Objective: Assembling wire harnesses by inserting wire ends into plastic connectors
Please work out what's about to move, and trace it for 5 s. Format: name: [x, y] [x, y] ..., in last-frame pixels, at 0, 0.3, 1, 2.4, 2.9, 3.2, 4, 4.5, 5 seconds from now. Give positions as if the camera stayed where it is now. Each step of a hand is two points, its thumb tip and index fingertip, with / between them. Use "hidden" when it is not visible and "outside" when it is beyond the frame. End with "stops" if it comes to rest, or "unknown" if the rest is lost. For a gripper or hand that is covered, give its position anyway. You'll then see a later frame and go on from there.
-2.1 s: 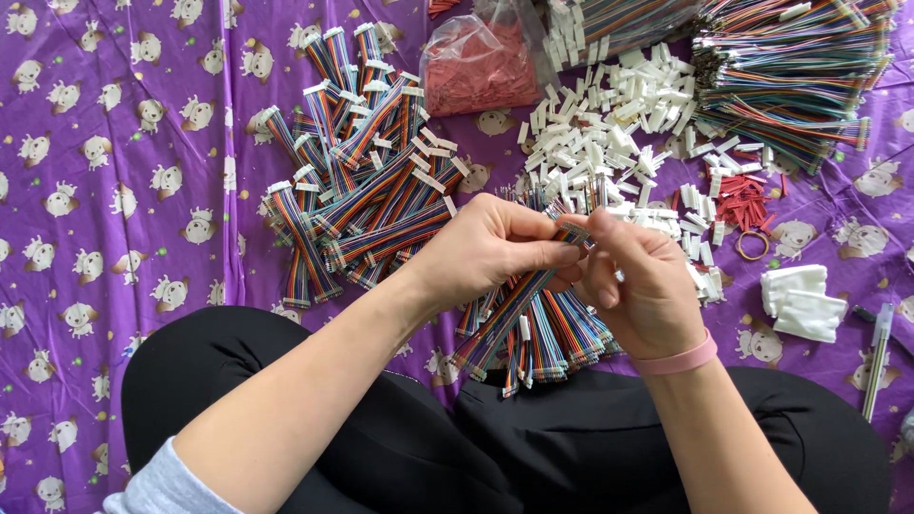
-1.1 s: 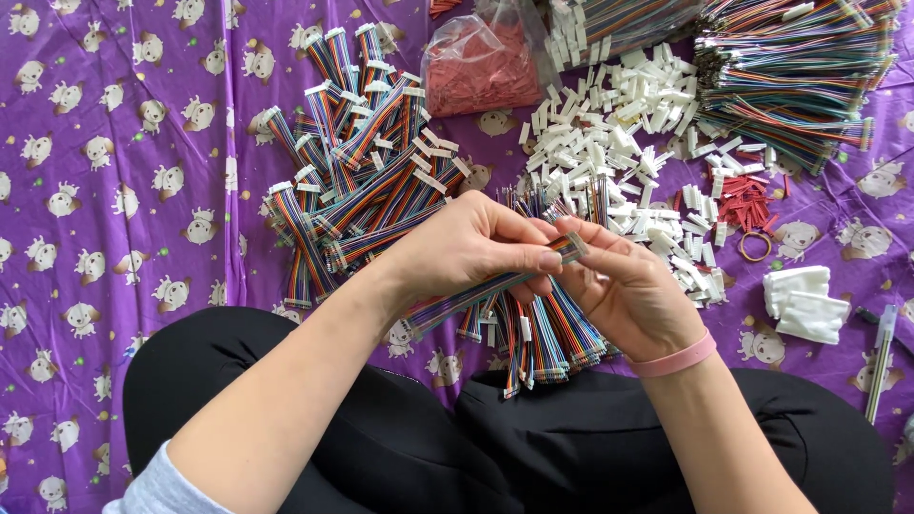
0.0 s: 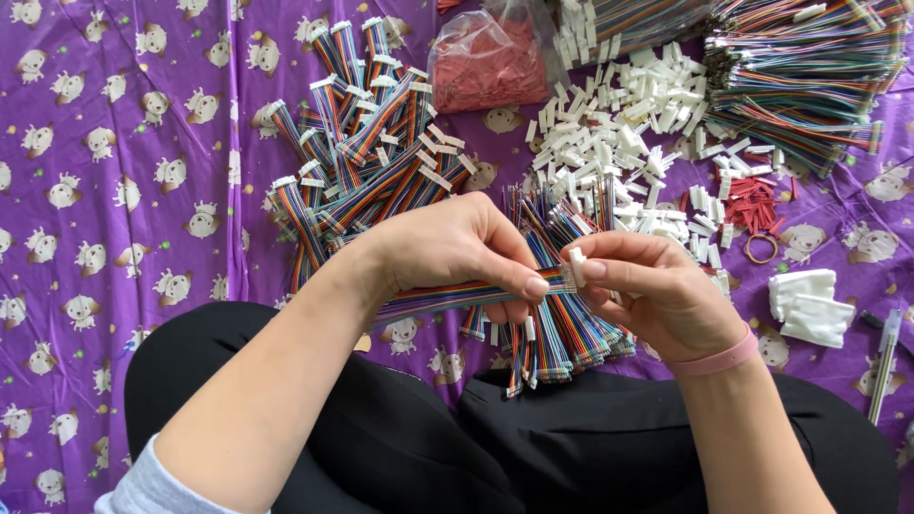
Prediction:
rainbow ribbon cable: [468, 293] [467, 292] [464, 293] [461, 300] [453, 308] [461, 287] [453, 270] [362, 169] [362, 169]
white plastic connector: [577, 266] [571, 273] [568, 277] [554, 271] [537, 294] [538, 274] [546, 261] [403, 125] [403, 125]
left hand: [542, 298]/[546, 298] [542, 298]/[544, 300] [538, 301]/[540, 303] [533, 292]/[533, 299] [520, 304]/[525, 314] [529, 287]/[532, 304] [525, 262]/[524, 281] [508, 229]/[507, 183] [547, 292]/[513, 308]
right hand: [586, 269]/[569, 251] [581, 281]/[565, 261] [579, 284]/[564, 267] [558, 275]/[556, 262] [527, 297]/[527, 289] [533, 284]/[531, 270] [544, 262]/[544, 252] [570, 368]/[612, 331] [622, 331]/[639, 358]

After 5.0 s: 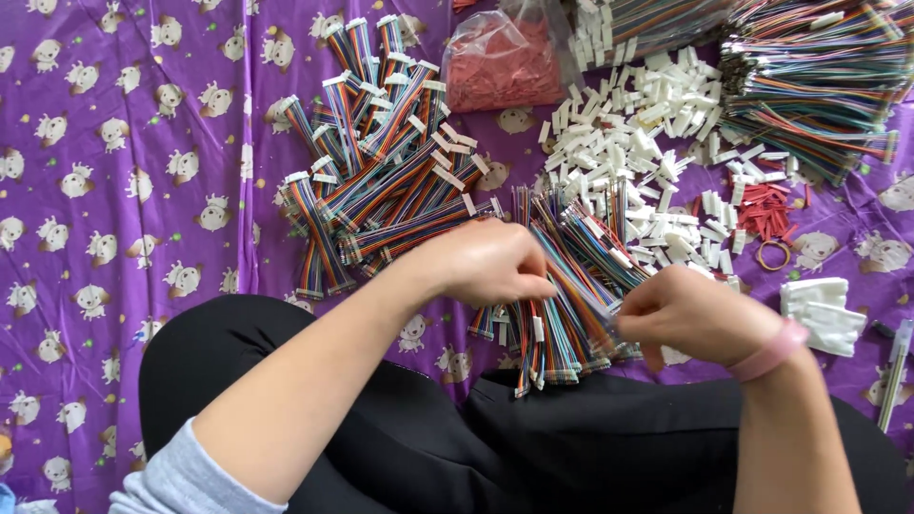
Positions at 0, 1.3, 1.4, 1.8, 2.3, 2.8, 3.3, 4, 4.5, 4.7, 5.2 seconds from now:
rainbow ribbon cable: [578, 288] [569, 158] [559, 170] [535, 204] [542, 305] [540, 296] [540, 298] [539, 299] [532, 294] [542, 289] [516, 288]
left hand: [558, 293]/[523, 309] [589, 184]/[593, 195] [582, 167]/[587, 173] [549, 119]/[567, 118] [610, 271]/[617, 282] [610, 261]/[601, 279] [610, 264]/[615, 262] [609, 264]/[615, 261] [601, 262]/[607, 263] [611, 252]/[613, 256] [586, 270]/[593, 279]
right hand: [632, 334]/[649, 361] [572, 263]/[592, 299] [565, 268]/[587, 298] [544, 299]/[565, 336] [619, 226]/[594, 227] [635, 222]/[629, 282] [629, 220]/[603, 220] [626, 222]/[596, 225] [608, 226]/[593, 218] [622, 214]/[597, 206] [590, 273]/[582, 207]

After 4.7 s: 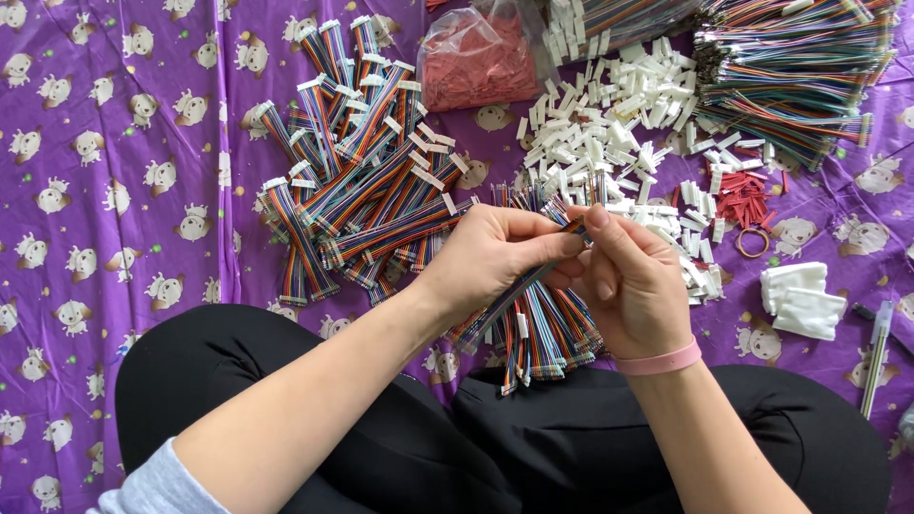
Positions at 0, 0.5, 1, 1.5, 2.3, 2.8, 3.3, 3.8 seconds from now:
rainbow ribbon cable: [520, 286] [493, 286] [493, 287] [464, 293] [460, 291] [453, 292] [453, 294] [447, 299]
white plastic connector: hidden hidden [550, 237] [564, 265] [564, 270] [556, 269] [555, 273] [535, 270]
left hand: [586, 245]/[588, 249] [559, 265]/[567, 273] [563, 274]/[572, 269] [542, 292]/[549, 292] [534, 294]/[540, 296] [533, 294]/[537, 297] [534, 293]/[534, 294] [524, 293]/[526, 297]
right hand: [595, 207]/[570, 200] [566, 268]/[557, 202] [573, 248]/[554, 227] [580, 268]/[562, 251] [578, 275]/[560, 256] [569, 273]/[554, 254] [565, 279]/[553, 262] [533, 277]/[533, 266]

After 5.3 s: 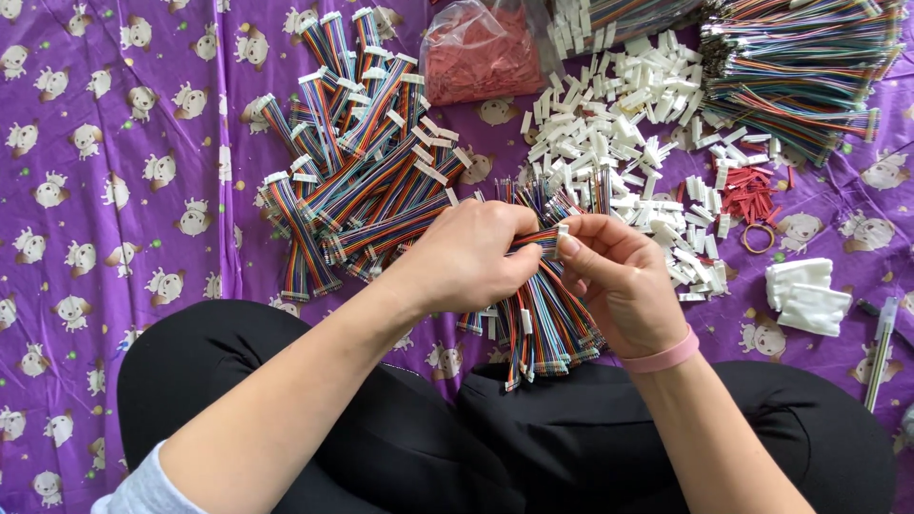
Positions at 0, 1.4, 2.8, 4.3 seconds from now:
rainbow ribbon cable: [471, 260] [369, 190] stops
rainbow ribbon cable: hidden [526, 295] [555, 143] [516, 301]
white plastic connector: [561, 236] [423, 155] stops
left hand: [533, 244]/[513, 264] [493, 242]/[495, 226] [590, 225]/[594, 235] [591, 266]/[596, 261]
right hand: [561, 239]/[560, 229] [540, 361]/[572, 349] [553, 252]/[556, 256] [598, 211]/[583, 219]

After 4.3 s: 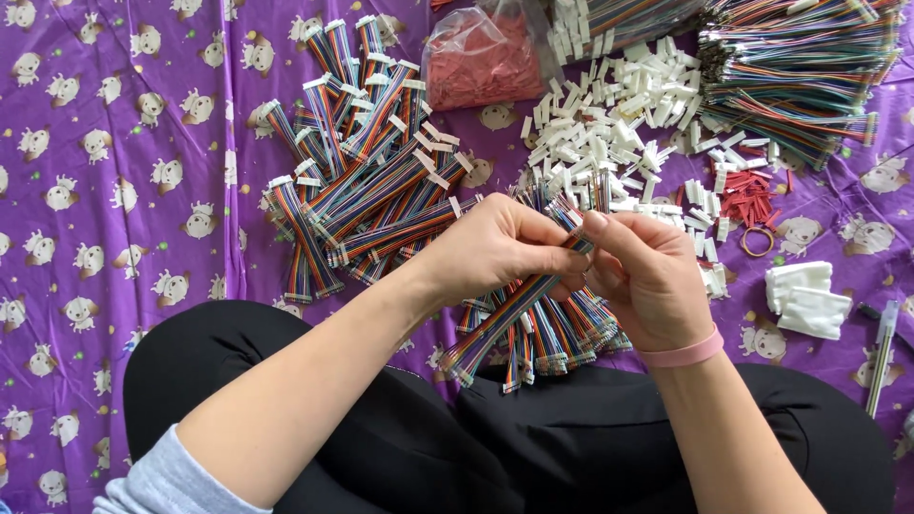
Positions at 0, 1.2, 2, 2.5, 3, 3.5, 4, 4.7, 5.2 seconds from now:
rainbow ribbon cable: [514, 304] [501, 294] [495, 282] [483, 283] [466, 290] [461, 289] stops
white plastic connector: hidden hidden [561, 238] [560, 254] [569, 271] [559, 273] [555, 280] [546, 276] [548, 275]
left hand: [586, 269]/[592, 264] [575, 265]/[578, 261] [566, 268]/[561, 285] [555, 281]/[558, 289] [544, 289]/[538, 303] [536, 291]/[533, 303] [534, 298]/[526, 309] [529, 298]/[517, 306] [531, 293]/[525, 302]
right hand: [595, 215]/[580, 223] [580, 219]/[563, 221] [572, 254]/[554, 226] [571, 272]/[554, 254] [581, 279]/[557, 266] [571, 279]/[548, 264] [567, 284]/[546, 267] [556, 282]/[539, 268] [559, 280]/[542, 269]

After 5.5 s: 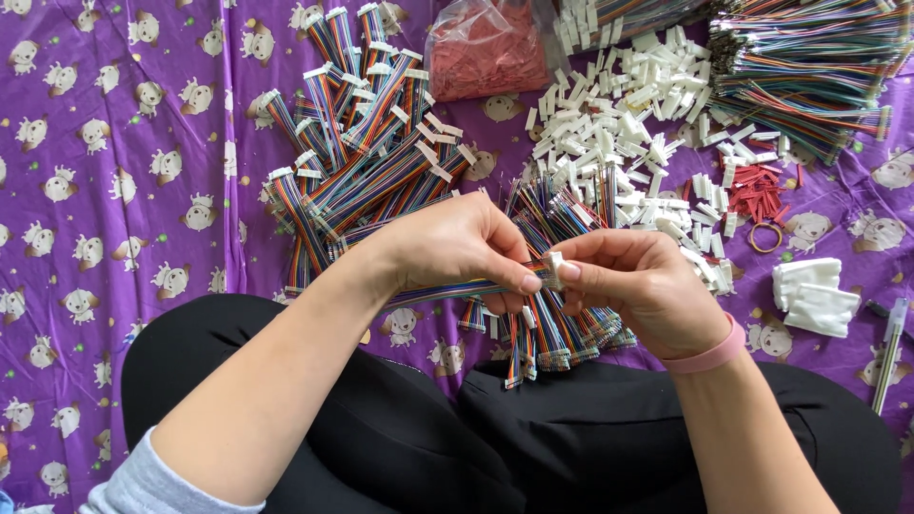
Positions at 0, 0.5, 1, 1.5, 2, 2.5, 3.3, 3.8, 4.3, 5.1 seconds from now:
rainbow ribbon cable: [460, 288] [460, 293] [457, 282] [475, 265] [472, 263] [463, 253] [457, 254] [344, 178] stops
white plastic connector: [554, 268] [548, 267] [541, 261] [566, 250] [562, 247] [566, 247] [550, 240] [478, 215] [407, 190] [407, 190]
handful of white plastic connectors: hidden hidden hidden hidden hidden hidden [687, 232] [691, 218] [692, 214] [763, 175]
left hand: [540, 291]/[529, 297] [532, 288]/[530, 293] [531, 281]/[529, 292] [535, 240]/[544, 254] [522, 249]/[527, 272] [532, 242]/[528, 269] [527, 246]/[528, 246] [459, 193]/[446, 169] [513, 271]/[513, 239] [617, 310]/[629, 296]
right hand: [564, 273]/[550, 263] [548, 267]/[547, 258] [539, 270]/[539, 258] [565, 252]/[564, 237] [558, 250]/[558, 240] [564, 249]/[560, 239] [550, 245]/[546, 236] [663, 263]/[665, 195] [649, 240]/[654, 219] [780, 176]/[779, 171]

